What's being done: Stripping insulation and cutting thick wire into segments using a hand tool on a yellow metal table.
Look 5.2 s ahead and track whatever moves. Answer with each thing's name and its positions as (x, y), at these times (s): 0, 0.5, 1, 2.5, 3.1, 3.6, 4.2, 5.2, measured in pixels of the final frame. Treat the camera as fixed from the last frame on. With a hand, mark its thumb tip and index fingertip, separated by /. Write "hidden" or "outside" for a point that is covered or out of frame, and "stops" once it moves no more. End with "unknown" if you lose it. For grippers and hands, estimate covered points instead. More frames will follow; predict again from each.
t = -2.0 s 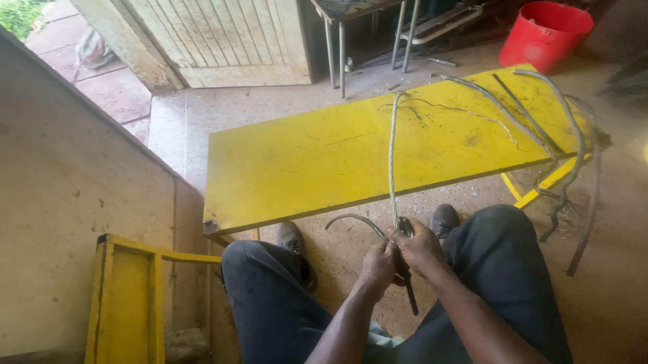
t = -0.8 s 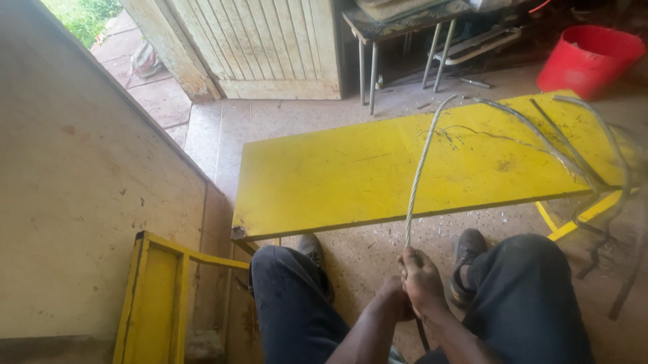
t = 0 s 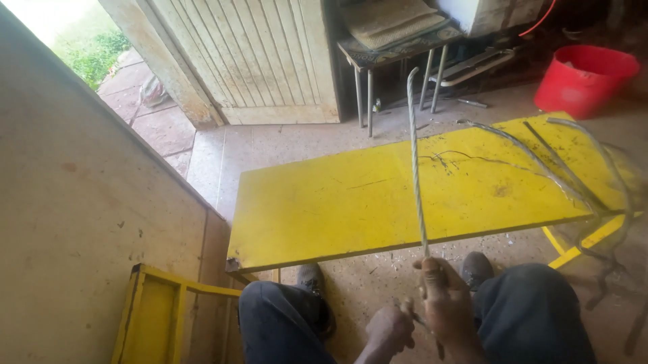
thick twisted silver wire with peeled black insulation: (421, 217) (437, 210) (377, 199) (398, 169) (401, 168) (407, 172) (396, 179) (377, 184)
small dark metal hand tool: hidden hidden hidden (417, 176) (422, 175) (425, 178) (405, 186) (387, 196)
left hand: (407, 294)/(405, 317) (433, 296)/(440, 299) (386, 230)/(388, 236) (427, 212)/(408, 215) (391, 185)/(408, 210) (314, 168)/(354, 151) (308, 179)/(336, 171) (318, 176)/(350, 164)
right hand: (430, 264)/(412, 269) (438, 221)/(417, 226) (414, 190)/(400, 199) (399, 175)/(404, 188) (405, 175)/(401, 185) (411, 178)/(406, 187) (387, 193)/(392, 197) (366, 204)/(374, 206)

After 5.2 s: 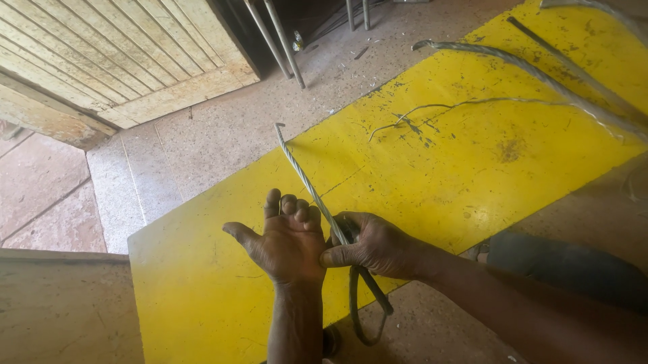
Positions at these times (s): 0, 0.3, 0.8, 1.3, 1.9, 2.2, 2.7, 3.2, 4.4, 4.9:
thick twisted silver wire with peeled black insulation: (325, 212) (325, 211) (327, 210) (327, 210) (327, 210) (327, 210) (328, 210) (327, 210) (316, 234) (316, 244)
small dark metal hand tool: (346, 226) (347, 225) (349, 224) (348, 224) (349, 224) (349, 224) (350, 224) (349, 225) (377, 307) (389, 317)
left hand: (231, 231)/(273, 194) (231, 228)/(275, 192) (232, 226)/(278, 190) (232, 226)/(278, 191) (233, 225)/(280, 191) (234, 225)/(280, 192) (232, 225)/(280, 192) (234, 221)/(282, 192) (304, 211)/(292, 196) (284, 197)/(287, 194)
right hand: (318, 257)/(333, 249) (321, 258)/(334, 247) (320, 257)/(337, 246) (321, 258)/(338, 247) (321, 259)/(338, 248) (321, 259)/(339, 248) (319, 262)/(336, 248) (326, 260)/(333, 247) (357, 333)/(363, 300) (372, 330)/(374, 304)

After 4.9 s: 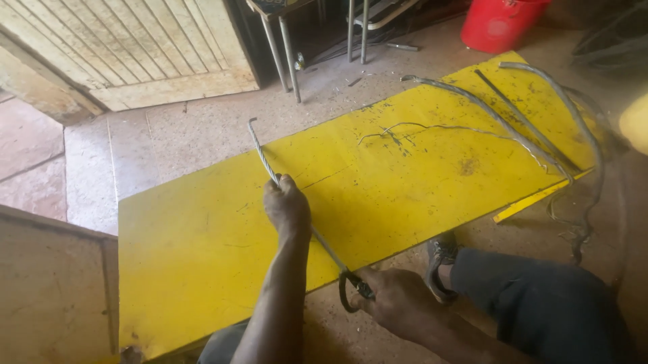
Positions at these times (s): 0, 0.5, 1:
thick twisted silver wire with peeled black insulation: (308, 222) (285, 213) (312, 222)
small dark metal hand tool: (363, 290) (384, 264) (370, 263)
left hand: (285, 179)/(285, 179) (267, 181)/(275, 180) (284, 177)/(286, 182)
right hand: (349, 297)/(351, 280) (371, 271)/(377, 269) (365, 270)/(368, 273)

